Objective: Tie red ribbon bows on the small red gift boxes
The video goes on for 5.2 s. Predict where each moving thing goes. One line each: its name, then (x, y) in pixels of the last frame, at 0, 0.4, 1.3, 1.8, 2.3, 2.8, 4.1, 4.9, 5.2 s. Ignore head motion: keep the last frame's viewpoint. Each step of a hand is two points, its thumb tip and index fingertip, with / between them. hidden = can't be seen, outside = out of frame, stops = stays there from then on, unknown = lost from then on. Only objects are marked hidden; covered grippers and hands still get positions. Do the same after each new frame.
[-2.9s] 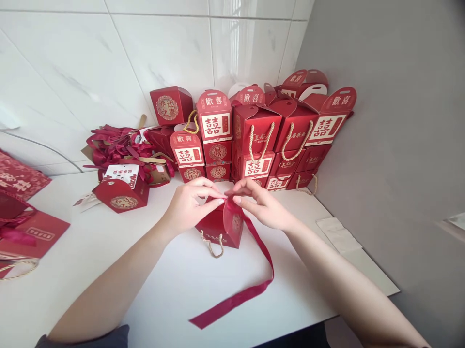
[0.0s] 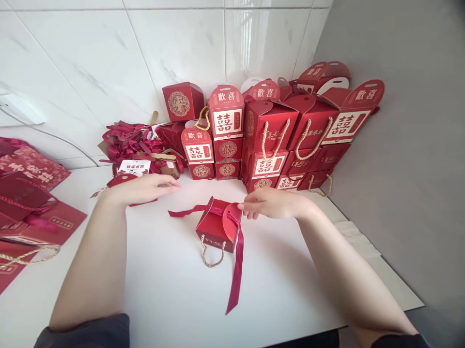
red gift box with gold rope handles: (219, 225) (221, 229) (230, 221) (230, 220) (226, 216) (226, 216) (230, 214) (234, 216) (235, 220)
red satin ribbon: (234, 220) (239, 231) (233, 205) (247, 191) (233, 163) (229, 158) (241, 143) (237, 149) (238, 150)
left hand: (183, 197)/(186, 195) (215, 219)/(199, 215) (182, 213)/(175, 221) (198, 155)/(204, 150) (233, 164)/(228, 167) (234, 156)/(231, 157) (233, 230)/(244, 191) (235, 217)/(241, 206) (235, 215)/(241, 214)
right hand: (238, 211)/(250, 219) (236, 226)/(253, 224) (268, 184)/(267, 182) (277, 141)/(292, 115) (240, 141)/(248, 126) (238, 139)/(246, 126) (246, 134)/(246, 141) (244, 139)/(245, 145) (246, 141)/(246, 145)

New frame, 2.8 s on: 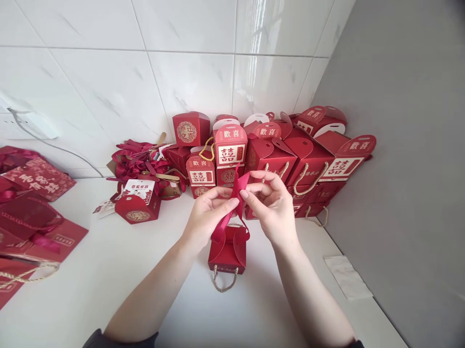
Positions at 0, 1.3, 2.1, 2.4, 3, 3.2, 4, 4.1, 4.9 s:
red gift box with gold rope handles: (227, 250) (232, 250) (235, 250) (235, 255) (240, 257) (239, 257) (240, 253) (240, 253) (244, 251)
red satin ribbon: (235, 203) (247, 203) (244, 204) (245, 207) (247, 210) (246, 209) (248, 229) (250, 230) (241, 237)
left hand: (239, 200)/(236, 196) (233, 267)/(245, 225) (235, 251)/(242, 239) (236, 249)/(241, 248) (241, 251)/(246, 247) (242, 251)/(245, 247) (243, 251)/(244, 249) (243, 250)/(244, 249) (244, 248)/(237, 253)
right hand: (244, 191)/(252, 176) (253, 195)/(252, 201) (250, 195)/(250, 201) (251, 200)/(252, 204) (254, 198)/(254, 204) (257, 194)/(253, 193) (258, 226)/(255, 229) (266, 226)/(262, 230) (203, 263)/(200, 271)

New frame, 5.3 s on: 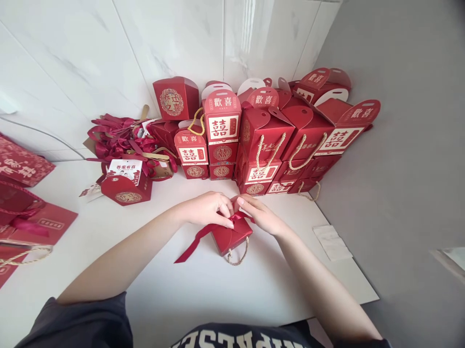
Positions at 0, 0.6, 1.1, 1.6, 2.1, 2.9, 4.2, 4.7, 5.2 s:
red satin ribbon: (225, 221) (215, 226) (220, 222) (234, 228) (235, 229) (232, 218) (237, 215) (238, 220) (229, 223)
left hand: (236, 227)/(226, 229) (225, 222)/(229, 227) (227, 225)/(229, 225) (224, 215)/(225, 218) (224, 216)/(224, 221) (226, 217)/(228, 221) (227, 219)/(227, 223) (226, 221)/(232, 223) (227, 224)/(219, 230)
right hand: (236, 202)/(236, 215) (235, 240)/(240, 244) (233, 240)/(234, 240) (235, 215)/(228, 215) (240, 214)/(234, 210) (251, 205)/(247, 206) (243, 202)/(238, 215) (238, 212)/(239, 226) (239, 218)/(237, 223)

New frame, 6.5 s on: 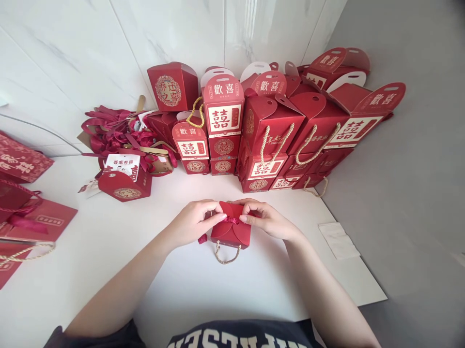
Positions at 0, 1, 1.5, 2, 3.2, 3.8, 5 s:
red gift box with gold rope handles: (232, 226) (227, 227) (227, 228) (223, 232) (222, 235) (222, 234) (225, 232)
red satin ribbon: (231, 219) (224, 224) (225, 225) (223, 227) stops
left hand: (227, 215)/(221, 224) (202, 235)/(197, 238) (210, 226)/(206, 233) (201, 247)/(200, 244) (227, 232)/(229, 224) (227, 221)/(219, 220) (217, 223)/(221, 226)
right hand: (241, 217)/(241, 221) (247, 216)/(253, 223) (247, 215)/(248, 222) (243, 216)/(244, 222) (229, 226)/(217, 218) (234, 215)/(234, 218) (230, 228)/(230, 231)

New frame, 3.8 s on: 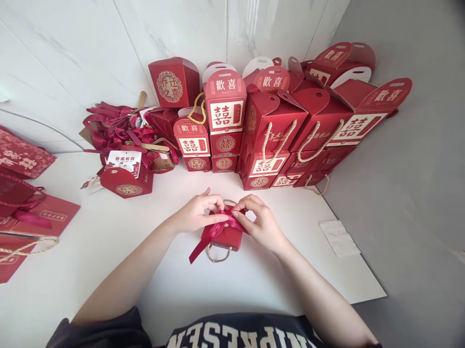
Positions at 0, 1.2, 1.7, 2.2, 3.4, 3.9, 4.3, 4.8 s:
left hand: (227, 218)/(220, 216) (218, 220)/(222, 222) (220, 220)/(220, 227) (220, 224)/(213, 228) (189, 207)/(195, 206) (203, 227)/(207, 226) (198, 219)/(211, 222) (206, 216)/(215, 217)
right hand: (235, 212)/(234, 214) (231, 225)/(230, 227) (227, 224)/(223, 219) (226, 224)/(226, 223) (242, 210)/(238, 210) (233, 212)/(233, 215) (232, 218)/(234, 224) (233, 223)/(238, 231)

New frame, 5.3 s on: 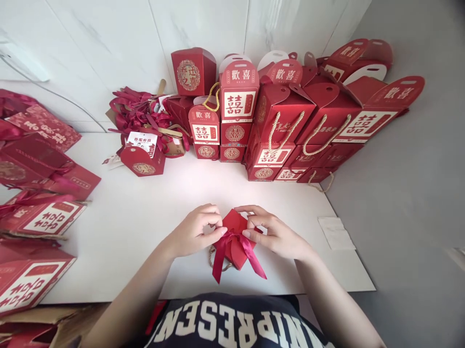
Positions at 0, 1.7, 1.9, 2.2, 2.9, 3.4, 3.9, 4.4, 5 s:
red gift box with gold rope handles: (235, 241) (226, 271) stops
red satin ribbon: (234, 238) (231, 268) stops
small red double-happiness box: hidden (70, 274) (107, 244) (142, 193) (188, 192) (204, 165) (206, 157) stops
small red box with red cord handle: hidden (102, 312) (137, 279) (165, 219) (237, 202) (229, 170) (234, 162) stops
red box with rounded closed flaps: hidden (44, 240) (44, 240) (44, 240) (44, 240) (44, 240) (167, 244) (233, 212) (317, 190)
red double-happiness box with arched flaps: hidden outside outside outside outside outside (178, 192) (198, 186) (284, 192)
left hand: (226, 227)/(214, 238) (36, 304)/(16, 286) (88, 275)/(91, 257) (114, 235)/(92, 221) (195, 207)/(181, 171) (206, 170)/(204, 154) (167, 204)/(164, 168) (194, 202)/(191, 170) (268, 205)/(264, 170)
right hand: (245, 232)/(253, 244) (154, 342)/(106, 285) (165, 272)/(133, 260) (181, 229)/(176, 192) (245, 217)/(228, 187) (239, 175)/(228, 162) (177, 259)/(152, 237) (240, 229)/(214, 203) (323, 200)/(307, 179)

